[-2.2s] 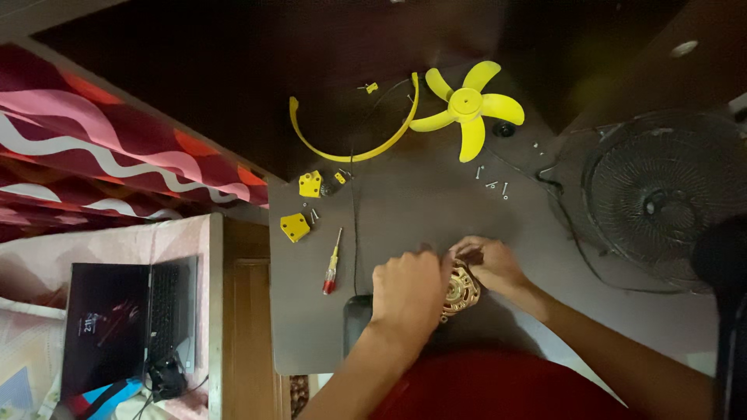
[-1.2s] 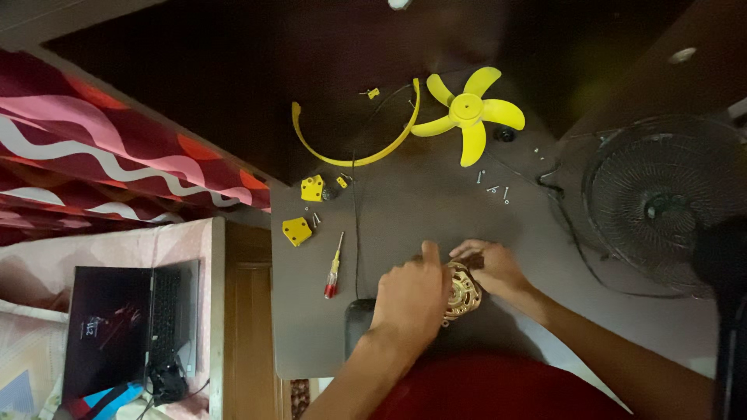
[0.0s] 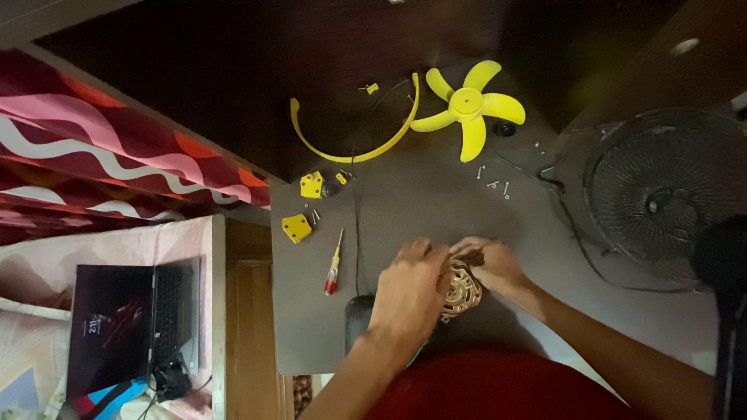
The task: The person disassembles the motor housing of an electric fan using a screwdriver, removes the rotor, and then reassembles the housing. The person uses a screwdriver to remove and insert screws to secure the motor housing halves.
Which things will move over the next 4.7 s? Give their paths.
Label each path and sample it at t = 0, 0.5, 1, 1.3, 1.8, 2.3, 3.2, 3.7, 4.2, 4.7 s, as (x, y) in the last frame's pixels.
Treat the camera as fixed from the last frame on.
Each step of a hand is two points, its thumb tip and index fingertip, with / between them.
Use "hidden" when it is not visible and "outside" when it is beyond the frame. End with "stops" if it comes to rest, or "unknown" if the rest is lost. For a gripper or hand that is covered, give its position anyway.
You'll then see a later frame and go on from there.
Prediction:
left hand: (448, 267)/(441, 257) (436, 279)/(439, 258) (426, 281)/(432, 256) (449, 282)/(452, 251) (448, 294)/(449, 249) (439, 307)/(443, 256) (446, 298)/(447, 256) (438, 304)/(445, 255) (435, 292)/(443, 258) (438, 292)/(435, 261)

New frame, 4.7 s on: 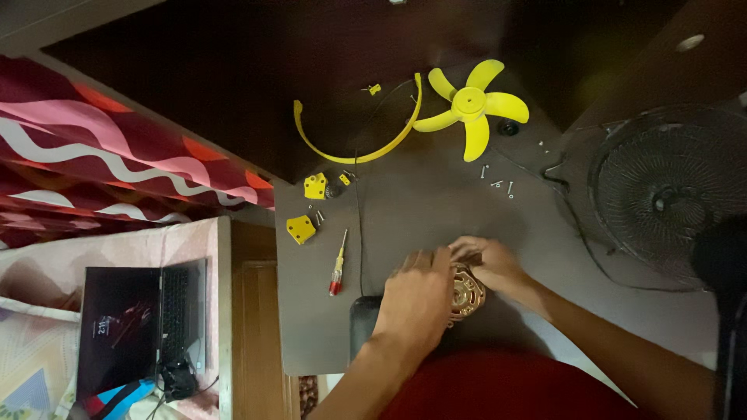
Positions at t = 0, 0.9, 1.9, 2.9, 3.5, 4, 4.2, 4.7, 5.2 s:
gold metal fan motor: (465, 292) (461, 274) (466, 277) (462, 276) stops
left hand: (443, 293)/(439, 262) (433, 267)/(432, 245) (450, 256)/(443, 237) (434, 277)/(439, 239) (433, 269)/(433, 247) (438, 272)/(441, 246) (438, 272)/(447, 238) (435, 268)/(449, 236) (448, 262)/(447, 238)
right hand: (467, 268)/(449, 253) (455, 249)/(442, 236) (459, 249)/(452, 232) (458, 250)/(446, 237) (459, 251)/(444, 238) (464, 250)/(448, 237) (459, 249)/(448, 236) (464, 252)/(448, 236) (458, 251)/(448, 237)

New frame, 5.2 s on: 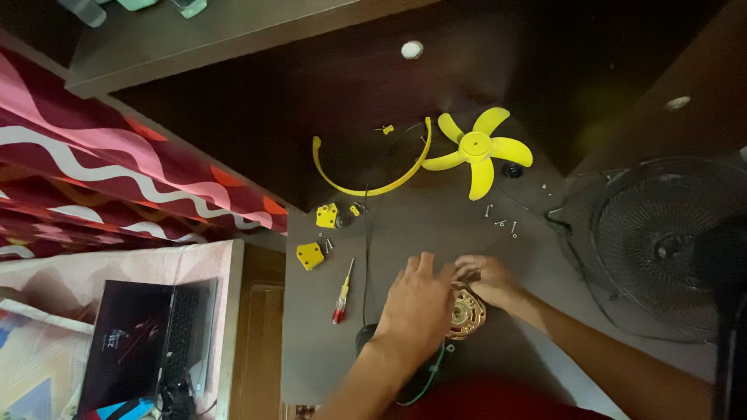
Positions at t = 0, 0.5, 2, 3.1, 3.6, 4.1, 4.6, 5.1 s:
left hand: (448, 294)/(448, 271) (436, 298)/(441, 274) (434, 301)/(441, 284) (452, 288)/(440, 275) (446, 304)/(450, 270) (447, 303)/(447, 271) (451, 305)/(453, 269) (451, 302)/(461, 275)

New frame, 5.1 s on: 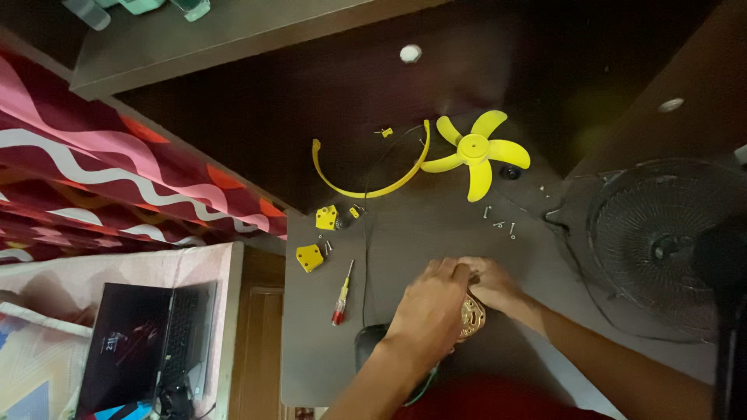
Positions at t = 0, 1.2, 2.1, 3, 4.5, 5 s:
long screwdriver with orange-red handle: hidden (429, 274) (436, 261) hidden (448, 270) (452, 276)
left hand: (449, 304)/(458, 277) (446, 307)/(454, 285) (436, 295)/(442, 283) (449, 281)/(444, 267) (448, 282)/(449, 259) (445, 277)/(453, 271)
right hand: (461, 285)/(454, 275) (465, 286)/(454, 272) (467, 285)/(457, 271) (458, 296)/(462, 288) (463, 302)/(466, 292) (464, 306)/(463, 289)

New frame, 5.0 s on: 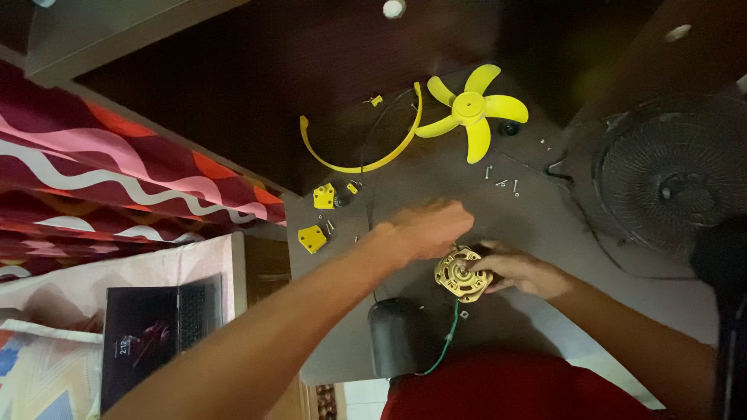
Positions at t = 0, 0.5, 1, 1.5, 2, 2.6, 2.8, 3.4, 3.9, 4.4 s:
long screwdriver with orange-red handle: (453, 238) (449, 231) hidden hidden hidden hidden hidden hidden hidden (413, 268)
left hand: (446, 239)/(453, 232) (445, 231)/(457, 220) (428, 251)/(418, 241) (418, 245)/(413, 236) (419, 253)/(409, 249) (419, 257)/(424, 254) (415, 261)/(421, 261) (410, 271)/(415, 272) (412, 281)/(414, 277) (407, 263)/(408, 259)
right hand: (467, 268)/(463, 252) (465, 267)/(463, 250) (458, 258)/(483, 229) (436, 295)/(470, 245) (448, 296)/(460, 247) (454, 301)/(458, 251) (455, 301)/(459, 249) (449, 303)/(453, 252) (448, 304)/(450, 255) (450, 307)/(447, 258)

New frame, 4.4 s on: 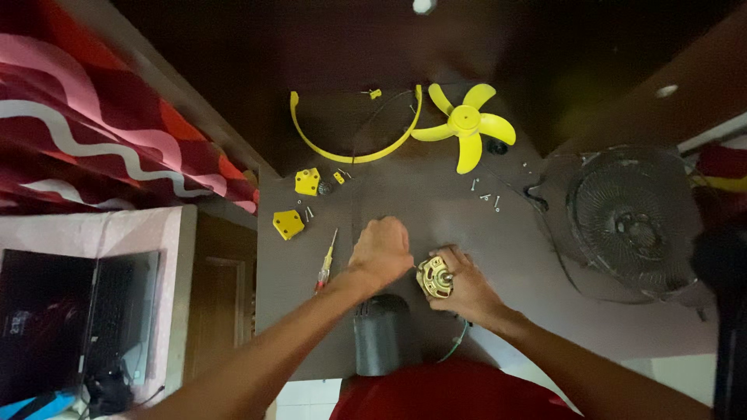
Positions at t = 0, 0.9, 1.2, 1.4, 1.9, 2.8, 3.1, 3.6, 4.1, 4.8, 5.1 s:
long screwdriver with orange-red handle: (406, 259) (402, 260) (400, 260) (399, 260) hidden hidden (396, 260) (389, 279) (406, 290) (376, 241) (387, 221)
left hand: (402, 254)/(402, 250) (407, 292)/(409, 288) (396, 299)/(404, 293) (415, 297)/(411, 287) (405, 272)/(396, 271) (417, 309)/(418, 299) (419, 288)/(412, 273) (415, 289)/(421, 294) (413, 328)/(421, 313) (379, 249)/(369, 243) (382, 234)/(378, 223)

